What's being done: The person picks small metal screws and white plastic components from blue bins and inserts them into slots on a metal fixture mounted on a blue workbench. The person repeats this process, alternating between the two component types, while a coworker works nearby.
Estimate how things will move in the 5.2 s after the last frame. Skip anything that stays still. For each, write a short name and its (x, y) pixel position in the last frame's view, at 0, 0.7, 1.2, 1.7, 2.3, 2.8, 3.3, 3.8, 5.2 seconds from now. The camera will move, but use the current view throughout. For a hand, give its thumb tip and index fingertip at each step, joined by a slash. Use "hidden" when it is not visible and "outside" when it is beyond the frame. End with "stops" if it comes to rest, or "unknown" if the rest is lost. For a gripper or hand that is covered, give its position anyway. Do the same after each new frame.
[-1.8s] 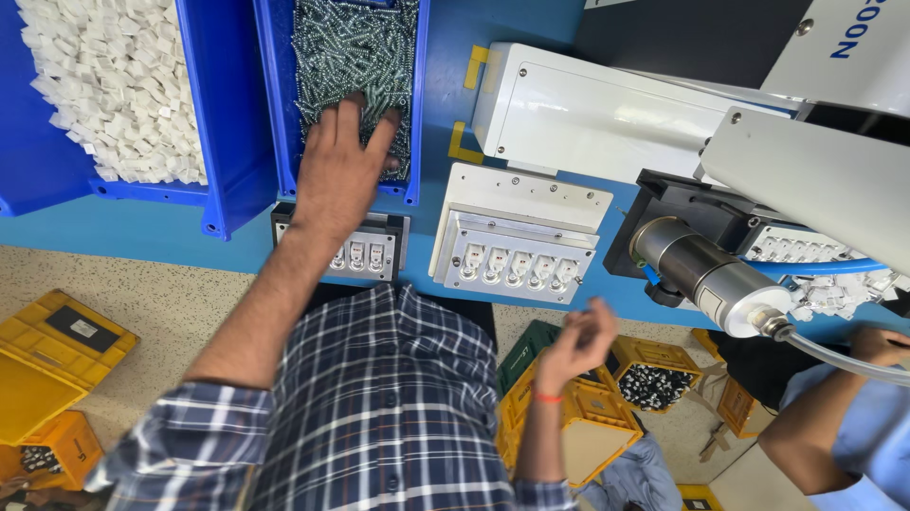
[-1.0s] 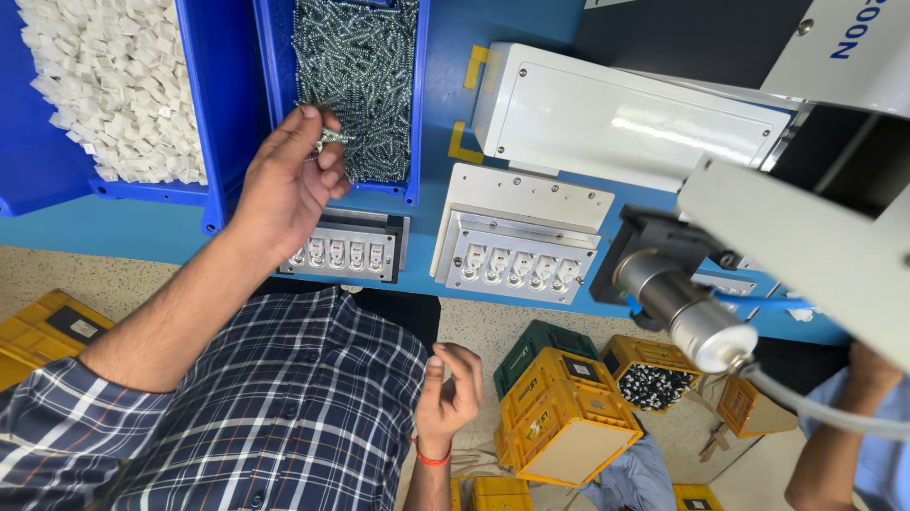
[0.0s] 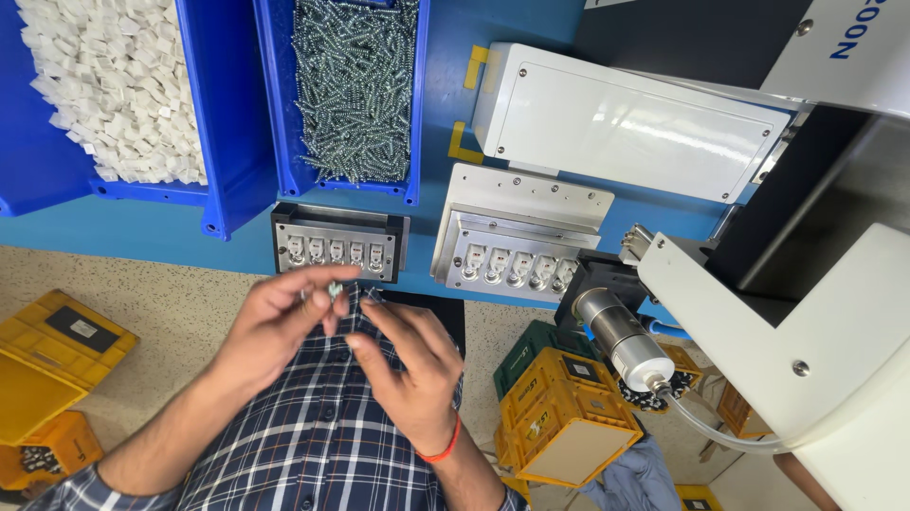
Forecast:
bunch of small metal screws: (336, 291) (316, 329) (320, 339) (317, 333) (276, 314) (294, 331) (301, 341) (279, 313) (268, 293)
left hand: (330, 300)/(353, 275) (323, 333)/(340, 323) (326, 342)/(340, 347) (312, 332)/(323, 331) (280, 316)/(290, 310) (301, 335)/(308, 321) (298, 343)/(304, 339) (283, 310)/(296, 313) (273, 292)/(285, 276)
right hand: (349, 338)/(366, 308) (335, 344)/(335, 330) (334, 361)/(342, 351) (344, 345)/(348, 333) (378, 267)/(383, 264) (320, 334)/(307, 313) (322, 335)/(322, 325) (356, 284)/(360, 276) (340, 274)/(339, 264)

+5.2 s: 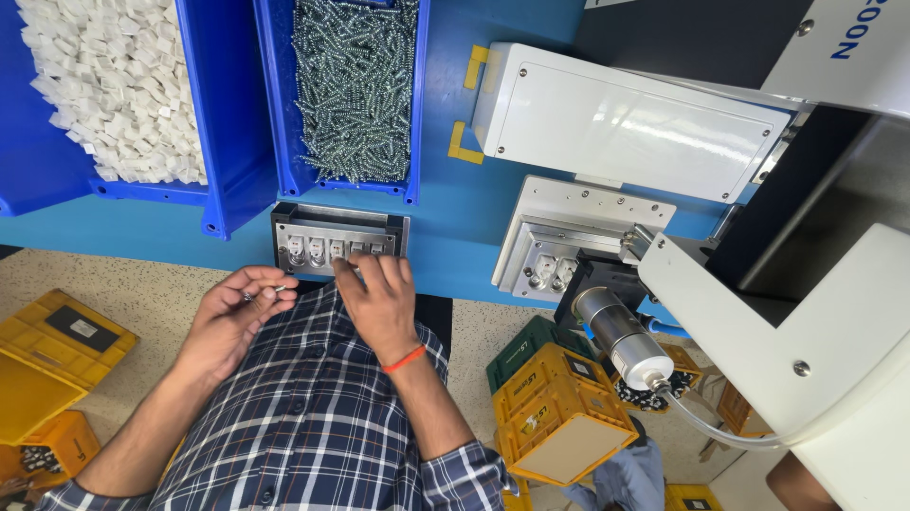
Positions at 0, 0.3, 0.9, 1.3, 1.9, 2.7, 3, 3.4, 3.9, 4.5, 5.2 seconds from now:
bunch of small metal screws: (266, 292) (264, 294) (277, 294) (268, 303) (255, 284) (267, 297) (262, 284) (234, 303) hidden hidden hidden
handful of white plastic pieces: hidden hidden hidden hidden hidden hidden hidden hidden hidden (105, 85) (84, 152)
left hand: (270, 291)/(283, 275) (261, 295)/(270, 275) (264, 299)/(274, 275) (273, 301)/(284, 293) (250, 276)/(251, 307) (266, 297)/(277, 310) (246, 276)/(268, 282) (215, 285)/(238, 284) (139, 258)/(36, 186) (61, 57)/(89, 56) (37, 133)/(82, 158)
right hand: (337, 273)/(336, 263) (340, 270)/(336, 253) (281, 314)/(283, 298) (282, 310)/(286, 298) (315, 278)/(320, 269) (277, 306)/(276, 298) (293, 286)/(290, 275) (298, 265)/(294, 255) (311, 313)/(311, 298) (353, 333)/(359, 323) (308, 360)/(319, 336)

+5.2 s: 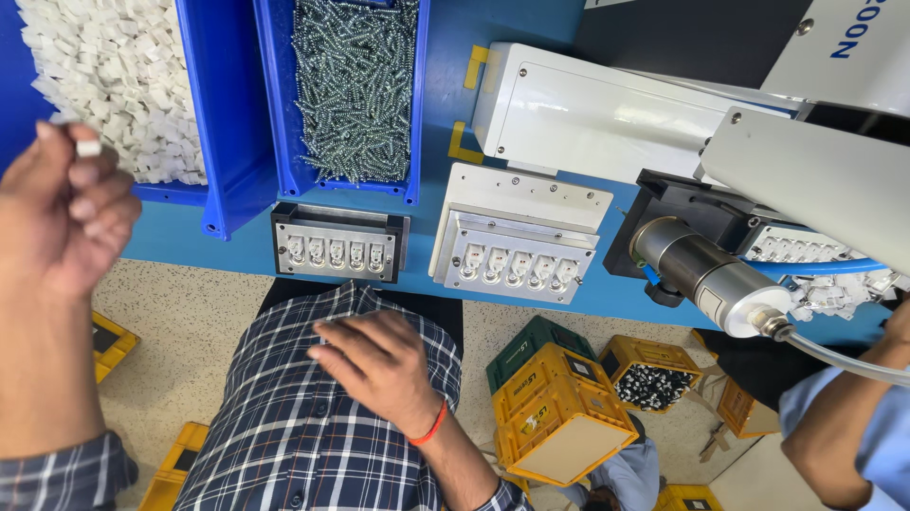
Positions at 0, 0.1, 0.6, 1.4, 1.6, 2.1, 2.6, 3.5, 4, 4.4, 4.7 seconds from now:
handful of white plastic pieces: (85, 146) (97, 227) (264, 370) (265, 312) (265, 312) (286, 311) (295, 302) (279, 294) (284, 300) (280, 289) (287, 291)
left hand: (38, 127)/(83, 152) (53, 206)/(91, 226) (249, 356)/(288, 350) (257, 297)/(285, 304) (256, 296)/(290, 292) (283, 307)/(302, 304) (317, 311)/(330, 281) (272, 296)/(292, 289) (274, 301)/(284, 291) (291, 298)/(298, 292) (282, 281)/(307, 274)
right hand: (308, 355)/(320, 332) (286, 378)/(296, 345) (276, 363)/(297, 333) (376, 263)/(378, 252) (376, 261)/(379, 251) (374, 261)/(377, 248) (318, 320)/(315, 300) (354, 258)/(355, 250) (359, 252)/(355, 246) (295, 308)/(293, 292) (335, 272)/(328, 260)

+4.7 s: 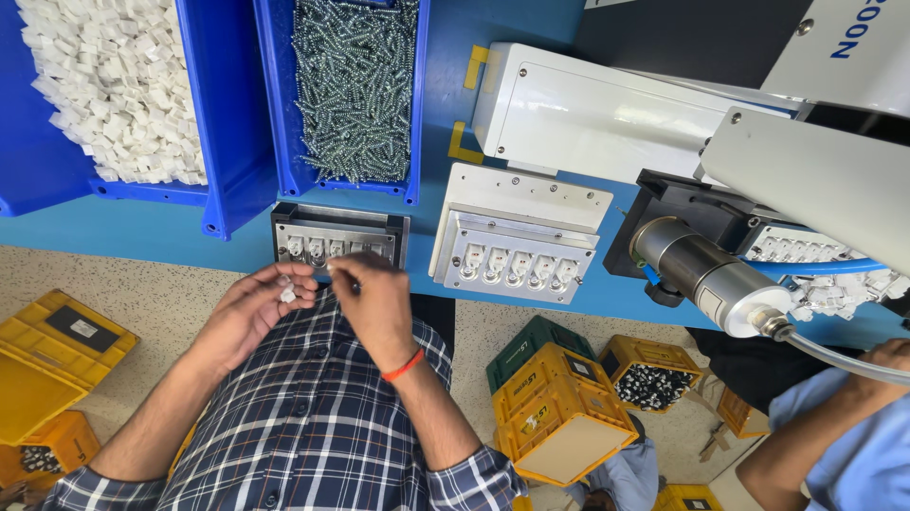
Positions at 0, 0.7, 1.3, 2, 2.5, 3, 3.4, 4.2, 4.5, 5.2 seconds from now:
handful of white plastic pieces: (287, 291) (265, 287) (277, 292) (254, 291) (246, 288) (229, 286) hidden hidden hidden hidden
white plastic switch assemblies: hidden hidden hidden hidden hidden hidden hidden (294, 247) (248, 257) (274, 274)
left hand: (282, 281)/(307, 274) (253, 283)/(266, 275) (272, 284)/(285, 282) (247, 276)/(268, 270) (240, 281)/(269, 262) (222, 288)/(241, 266) (118, 208)/(67, 153) (289, 261)/(283, 238) (260, 274)/(251, 248) (259, 274)/(275, 264)
right hand: (335, 272)/(328, 260) (336, 251)/(333, 245) (295, 287)/(290, 278) (314, 253)/(313, 246) (283, 267)/(282, 244) (278, 279)/(271, 267) (298, 256)/(291, 247) (311, 256)/(313, 243) (336, 279)/(342, 254) (377, 262)/(373, 245)

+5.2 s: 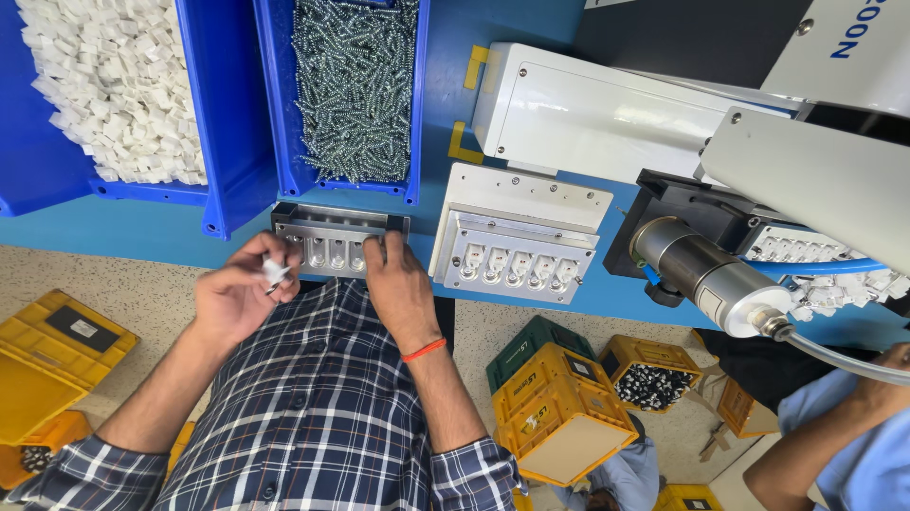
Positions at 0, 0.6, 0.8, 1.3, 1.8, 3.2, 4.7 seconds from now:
metal five-slot fixture plate: (336, 251) (336, 251) (336, 251) (331, 265) (631, 304) hidden hidden
metal five-slot fixture plate: (519, 265) (519, 265) (519, 265) (519, 265) (519, 265) (348, 253) (344, 250)
metal five-slot fixture plate: (799, 248) (799, 248) (799, 248) (799, 248) (799, 248) (558, 303) (537, 264)
left hand: (260, 272)/(276, 263) (200, 250)/(236, 237) (181, 246)/(208, 234) (39, 237)/(40, 232) (485, 334)/(484, 288) (346, 280)/(353, 224) (369, 275)/(370, 254)
right hand: (378, 261)/(373, 244) (139, 288)/(96, 266) (209, 279)/(183, 248) (322, 263)/(313, 232) (620, 315)/(643, 294) (551, 323)/(578, 270) (678, 198)/(721, 183)

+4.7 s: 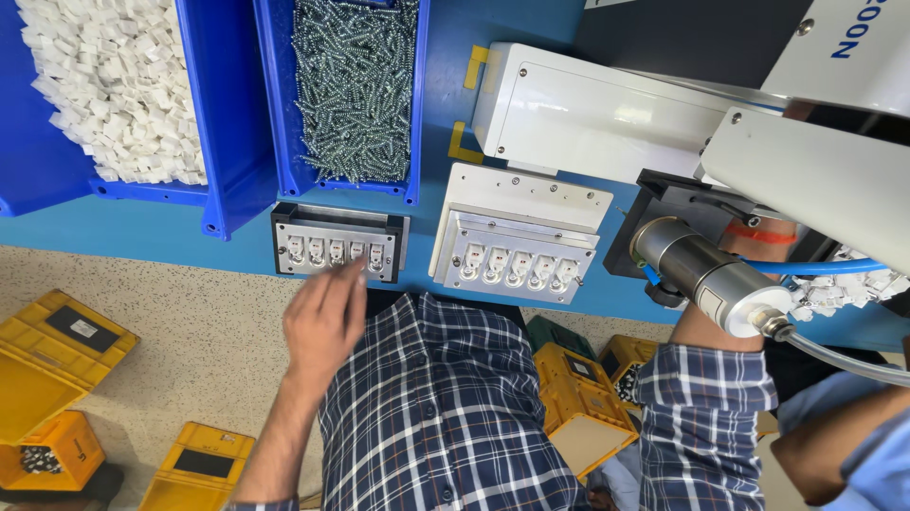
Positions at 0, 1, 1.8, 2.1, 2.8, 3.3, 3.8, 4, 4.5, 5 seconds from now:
bunch of small metal screws: hidden (335, 133) (252, 337) (264, 341) (264, 298) (282, 302) (302, 298) (314, 301) (310, 289) (290, 282)
left hand: (362, 275)/(362, 254) (342, 121)/(348, 111) (250, 344)/(251, 311) (258, 349)/(253, 328) (263, 311)/(265, 289) (275, 312)/(277, 292) (298, 309)/(296, 278) (313, 313)/(311, 281) (301, 296)/(305, 271) (283, 287)/(279, 260)
right hand: (670, 198)/(713, 183) (581, 346)/(602, 340) (250, 367)/(264, 341) (270, 360)/(277, 341) (373, 268)/(377, 259) (373, 269)/(376, 258) (349, 285)/(351, 265) (317, 317)/(319, 301) (327, 306)/(335, 295) (353, 261)/(353, 253)

